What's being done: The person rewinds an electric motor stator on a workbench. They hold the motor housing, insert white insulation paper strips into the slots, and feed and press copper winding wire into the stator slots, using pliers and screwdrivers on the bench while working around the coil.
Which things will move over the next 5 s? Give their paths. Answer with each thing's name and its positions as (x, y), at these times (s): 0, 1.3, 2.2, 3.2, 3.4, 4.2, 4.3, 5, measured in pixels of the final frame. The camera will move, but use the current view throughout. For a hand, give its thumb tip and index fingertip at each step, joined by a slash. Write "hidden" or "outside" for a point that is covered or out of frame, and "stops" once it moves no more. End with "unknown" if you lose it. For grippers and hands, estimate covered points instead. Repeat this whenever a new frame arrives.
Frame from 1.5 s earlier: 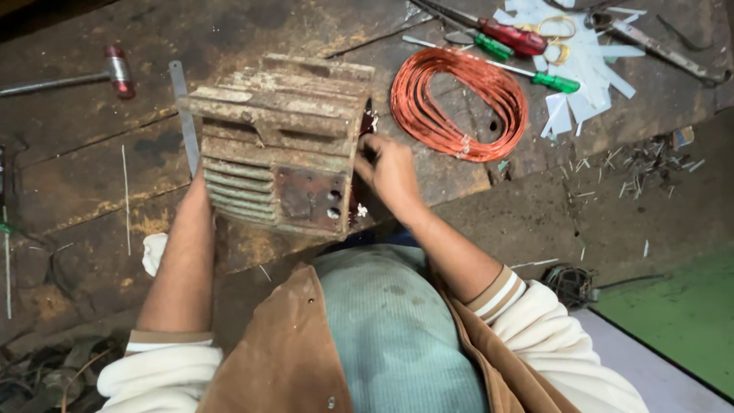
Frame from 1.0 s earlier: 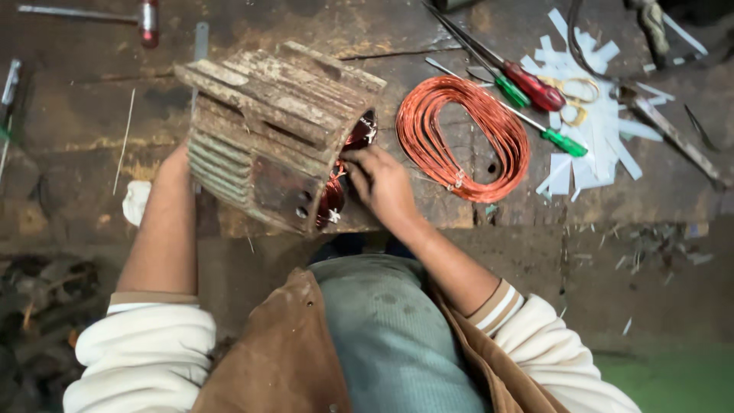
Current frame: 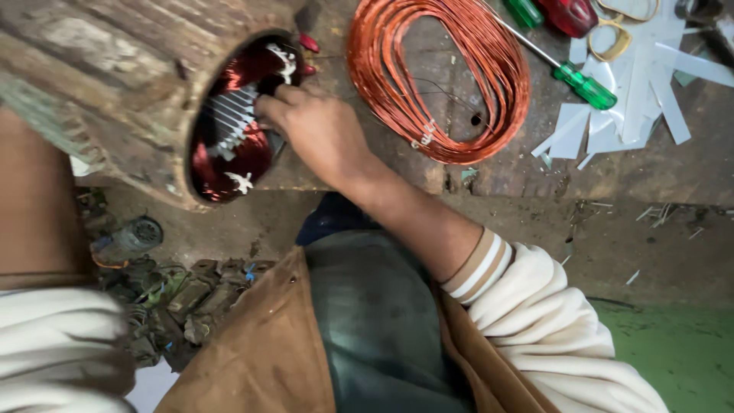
small copper wire coil: hidden hidden hidden (432, 185) (439, 173) (428, 258) (422, 282) (415, 293)
left hand: outside (234, 234)/(217, 240) (269, 252)/(273, 241) (359, 265)/(374, 254) (359, 259)/(373, 249) (364, 279)/(360, 251) (344, 297)/(332, 262) (398, 303)/(425, 287)
right hand: (272, 124)/(262, 105) (425, 217)/(430, 200) (438, 280)/(444, 261) (435, 195)/(446, 172) (439, 180)/(449, 155) (559, 302)/(517, 261) (545, 311)/(507, 271) (459, 275)/(471, 267)

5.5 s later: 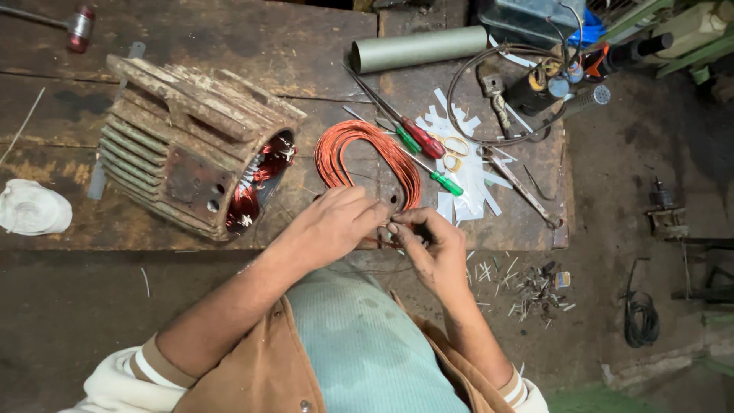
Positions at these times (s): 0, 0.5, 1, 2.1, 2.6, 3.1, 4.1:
small copper wire coil: (376, 239) (380, 229) (417, 218) (351, 262) (307, 219) (295, 207) (292, 169)
left hand: (371, 227)/(384, 212) (367, 202)/(373, 191) (399, 254)/(402, 289) (315, 241)/(329, 239) (283, 212)/(296, 212) (277, 208)/(288, 217) (139, 132)/(145, 126)
right hand: (399, 232)/(404, 223) (423, 244)/(425, 239) (461, 244)/(462, 233) (306, 231)/(282, 211) (310, 253)/(313, 217) (298, 244)/(297, 231) (233, 181)/(238, 171)

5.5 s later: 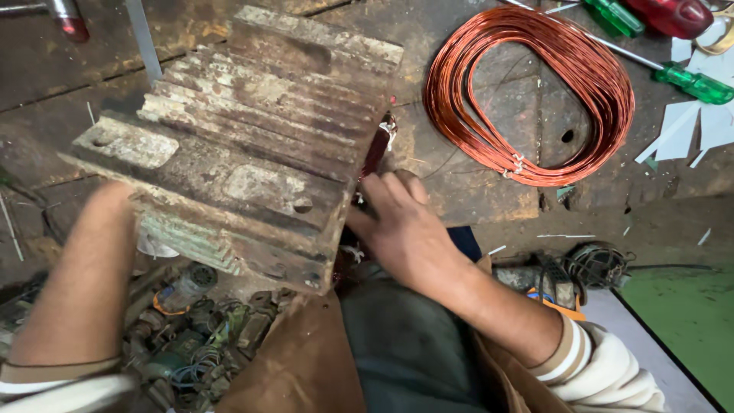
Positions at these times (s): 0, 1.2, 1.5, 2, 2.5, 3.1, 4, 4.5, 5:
small copper wire coil: (362, 193) (365, 208) (389, 197) stops
white insulation paper strip: hidden hidden hidden outside (554, 284) (564, 399) (524, 391) (461, 337) hidden
left hand: (173, 120)/(175, 113) (213, 152)/(215, 144) (167, 218)/(165, 214) (341, 330)/(325, 328) (526, 395)/(498, 342) (530, 397)/(520, 374) (482, 381)/(477, 383) (436, 342)/(433, 336) (194, 162)/(192, 143)
right hand: (369, 235)/(347, 208) (434, 275)/(399, 254) (730, 42)/outside outside (609, 268)/(600, 261) outside/(581, 405) (565, 394)/(570, 407) (482, 348)/(478, 339) (379, 221)/(379, 202)

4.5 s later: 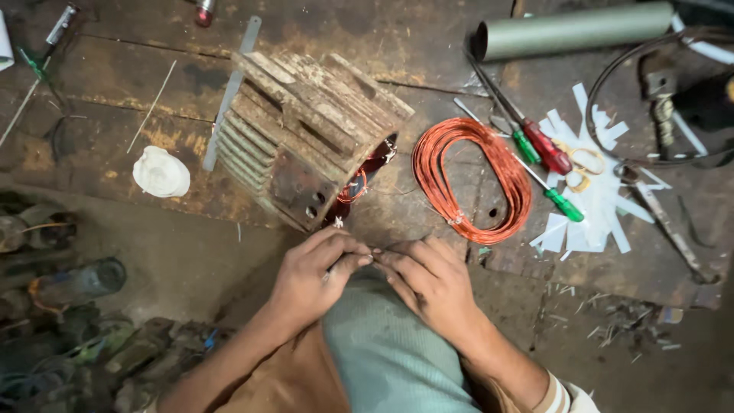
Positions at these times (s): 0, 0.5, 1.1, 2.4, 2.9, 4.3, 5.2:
left hand: (358, 256)/(358, 248) (231, 112)/(234, 103) (224, 118)/(233, 123) (238, 114)/(248, 111) (246, 113)/(257, 114) (233, 105)/(245, 110) (241, 103)/(257, 107)
right hand: (385, 270)/(386, 254) (342, 196)/(347, 185) (333, 196)/(339, 188) (334, 198)/(338, 188) (336, 202)/(341, 190) (342, 209)/(335, 190) (336, 210)/(335, 190)

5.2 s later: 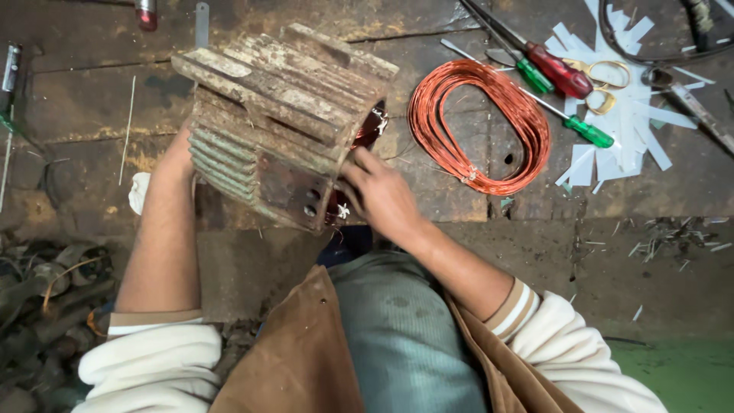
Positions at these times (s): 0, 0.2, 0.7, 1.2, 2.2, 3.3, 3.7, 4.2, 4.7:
small copper wire coil: hidden (354, 158) (341, 155) (329, 152) (334, 184) (349, 178) (352, 175) (336, 175) (330, 192)
left hand: (222, 99)/(239, 98) (224, 99)/(239, 93) (215, 92)/(235, 89) (225, 82)/(238, 77) (226, 83)/(236, 83) (205, 90)/(215, 93) (208, 90)/(217, 94) (238, 91)/(247, 96) (251, 96)/(259, 102)
right hand: (348, 190)/(342, 169) (367, 199)/(345, 176) (335, 169)/(350, 155) (318, 170)/(328, 154) (339, 174)/(340, 158) (363, 172)/(351, 154) (365, 173)/(353, 152) (363, 179)/(347, 151) (358, 186)/(345, 164)

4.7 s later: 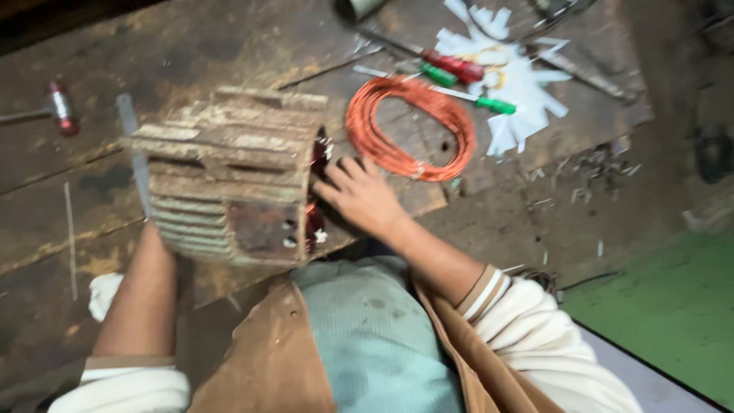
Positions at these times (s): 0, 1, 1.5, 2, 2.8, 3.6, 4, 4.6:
small copper wire coil: (313, 209) (339, 185) stops
white insulation paper strip: hidden hidden (560, 70) (571, 48) (456, 221) (447, 235) (436, 235) (345, 231)
left hand: (203, 155)/(212, 159) (246, 293)/(245, 294) (358, 245)/(347, 246) (421, 248)/(412, 245) (455, 230)/(448, 211) (429, 244)/(434, 235) (403, 253)/(410, 246) (321, 245)/(318, 242)
right hand: (335, 198)/(318, 181) (562, 98)/(570, 82) (550, 90)/(560, 83) (547, 80)/(558, 68) (463, 212)/(462, 205) (456, 233)/(453, 223) (459, 232)/(455, 221) (368, 237)/(360, 222)

